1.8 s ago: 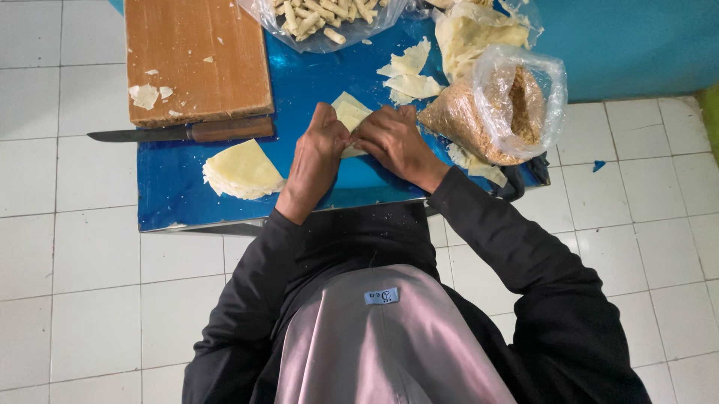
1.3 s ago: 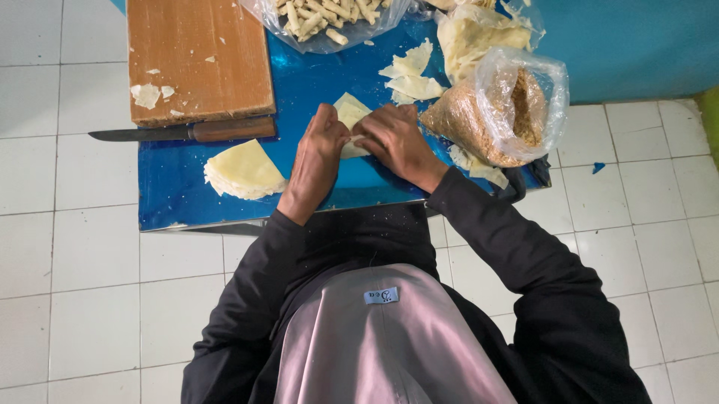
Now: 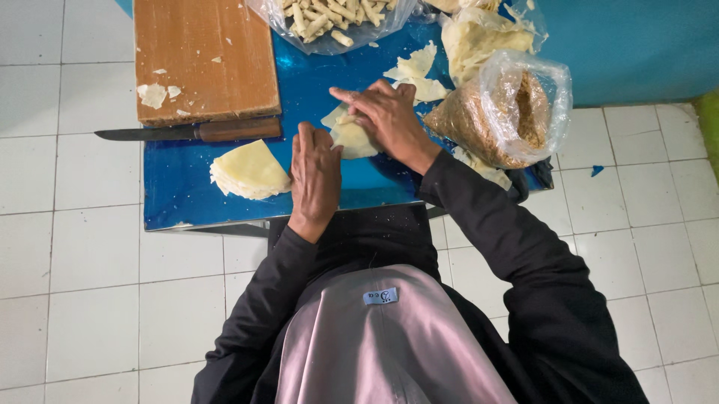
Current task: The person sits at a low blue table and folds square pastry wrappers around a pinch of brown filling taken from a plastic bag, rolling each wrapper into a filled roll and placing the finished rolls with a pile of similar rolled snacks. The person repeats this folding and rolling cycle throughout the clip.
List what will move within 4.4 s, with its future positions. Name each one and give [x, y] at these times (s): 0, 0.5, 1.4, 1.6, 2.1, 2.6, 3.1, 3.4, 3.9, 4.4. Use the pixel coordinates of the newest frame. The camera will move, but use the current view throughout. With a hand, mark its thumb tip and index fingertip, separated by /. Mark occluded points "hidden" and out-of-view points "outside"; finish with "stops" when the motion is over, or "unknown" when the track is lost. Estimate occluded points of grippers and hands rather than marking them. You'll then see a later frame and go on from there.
pale pastry wrapper: [355, 143] [355, 143] [355, 143] [355, 143] [364, 137] [369, 133] [364, 134] [362, 131] [361, 136] [356, 134]
left hand: [339, 151]/[329, 146] [339, 145]/[333, 146] [340, 136]/[334, 125] [342, 136]/[335, 123] [359, 164]/[350, 133] [349, 147]/[353, 133] [357, 159]/[356, 141] [350, 134]/[350, 130] [354, 141]/[350, 136] [350, 135]/[348, 129]

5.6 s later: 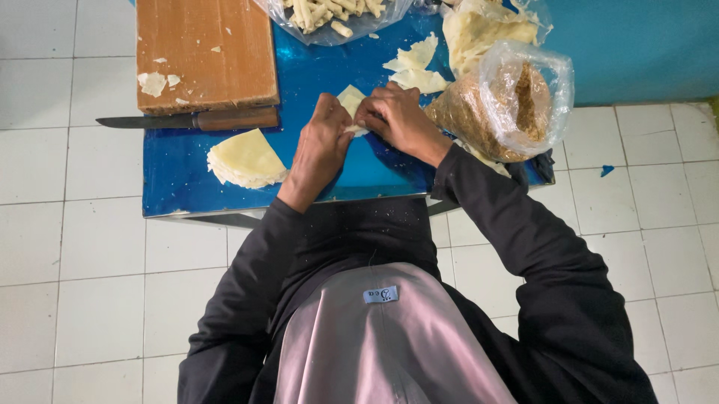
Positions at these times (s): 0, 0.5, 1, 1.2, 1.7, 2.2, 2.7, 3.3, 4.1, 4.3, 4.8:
pale pastry wrapper: [354, 128] [352, 130] [355, 130] [355, 130] [351, 121] [346, 113] [343, 109] hidden hidden hidden hidden
left hand: [353, 134]/[349, 122] [343, 133]/[340, 119] [336, 154]/[351, 128] [340, 159]/[349, 133] [333, 169]/[348, 136] [332, 171]/[349, 137] [337, 165]/[349, 139] [336, 128]/[323, 123] [337, 117]/[329, 108] [341, 114]/[332, 104] [354, 140]/[346, 109]
right hand: [358, 123]/[361, 122] [356, 129]/[357, 122] [356, 127]/[356, 122] [357, 127]/[355, 123] [369, 133]/[350, 106] [382, 109]/[343, 80] [353, 109]/[338, 67] [535, 49]/[529, 60] [522, 111]/[522, 112] [407, 100]/[409, 101] [379, 125]/[354, 117]

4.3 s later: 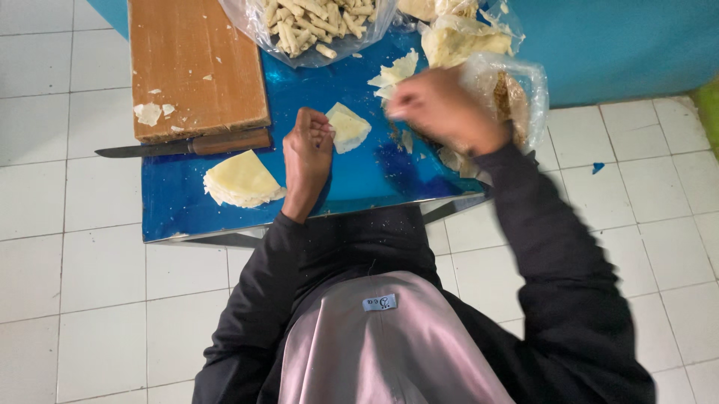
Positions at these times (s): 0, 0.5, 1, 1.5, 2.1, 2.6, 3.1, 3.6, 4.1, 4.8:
left hand: [331, 130]/[323, 121] [346, 154]/[336, 125] [333, 137]/[337, 121] [340, 150]/[343, 132] [348, 154]/[344, 130] [336, 124]/[337, 122] [335, 137]/[338, 126] [336, 133]/[340, 124] [334, 126]/[335, 124] [337, 130]/[334, 124]
right hand: [394, 113]/[396, 114] [370, 138]/[345, 132] [397, 154]/[372, 145] [370, 129]/[374, 129] [360, 137]/[356, 132] [349, 124]/[351, 123] [348, 137]/[348, 128] [347, 131]/[351, 126] [346, 134]/[348, 125] [345, 128]/[349, 122]

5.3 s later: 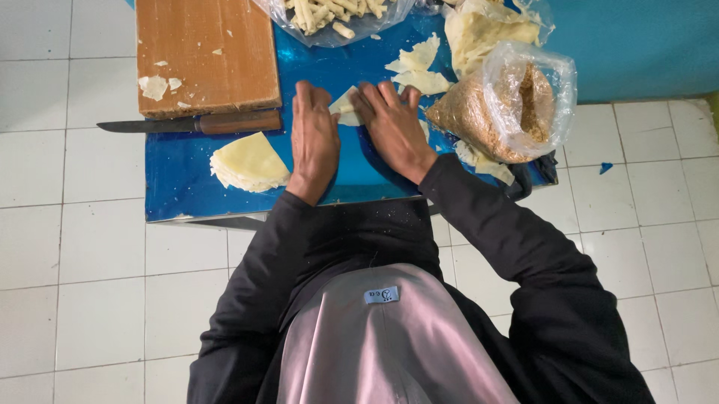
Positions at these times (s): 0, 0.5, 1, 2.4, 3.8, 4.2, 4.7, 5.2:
pale pastry wrapper: [347, 116] [347, 116] [362, 107] [348, 149] [350, 151] [351, 145] stops
left hand: [336, 117]/[330, 103] [335, 116]/[329, 109] [345, 99]/[341, 93] [340, 158]/[330, 132] [351, 175]/[349, 156] [343, 146]/[345, 144] [351, 155]/[347, 150] [345, 144]/[346, 143]
right hand: [366, 116]/[353, 95] [357, 96]/[335, 62] unknown

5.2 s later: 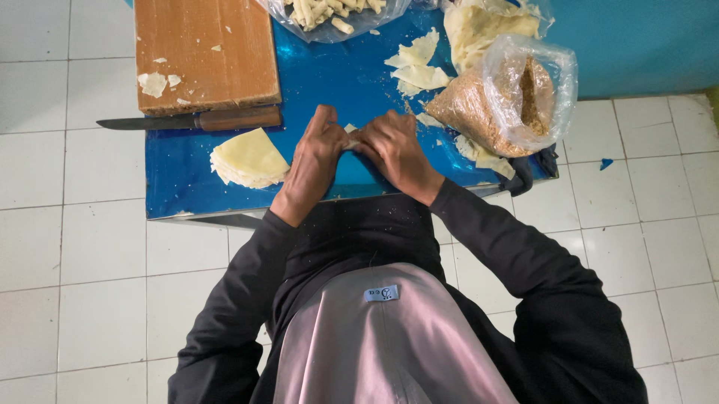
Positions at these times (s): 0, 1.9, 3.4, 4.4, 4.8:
pale pastry wrapper: hidden hidden [300, 147] [359, 102] [359, 102]
pale pastry wrapper: hidden hidden [280, 125] [334, 128] [341, 129]
left hand: [345, 141]/[346, 139] [248, 147]/[240, 135] [286, 137]/[284, 136] [329, 131]/[333, 140] [349, 137]/[341, 138]
right hand: [354, 148]/[354, 141] outside [303, 130]/[298, 133] [346, 140]/[351, 127] [366, 137]/[358, 136]

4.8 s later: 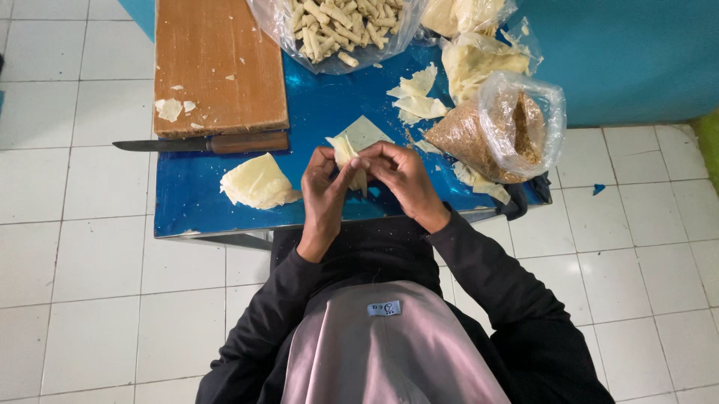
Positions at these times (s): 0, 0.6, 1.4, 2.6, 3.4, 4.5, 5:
pale pastry wrapper: [356, 169] [358, 140] stops
pale pastry wrapper: hidden hidden hidden [352, 168] [374, 163] [362, 147] [362, 147]
pale pastry wrapper: [344, 153] [326, 156] [346, 161] [340, 159] [339, 166] [361, 172] [365, 170]
left hand: [352, 160]/[344, 161] [322, 153]/[318, 153] [335, 153]/[341, 154] [334, 160]/[343, 163] [336, 160]/[326, 165] [356, 172]/[333, 162] [353, 177]/[346, 162]
right hand: [368, 161]/[360, 159] [373, 137]/[373, 130] [362, 158]/[357, 155] [354, 160]/[354, 148] [392, 150]/[386, 148] [378, 168]/[381, 164] [374, 164]/[378, 153]

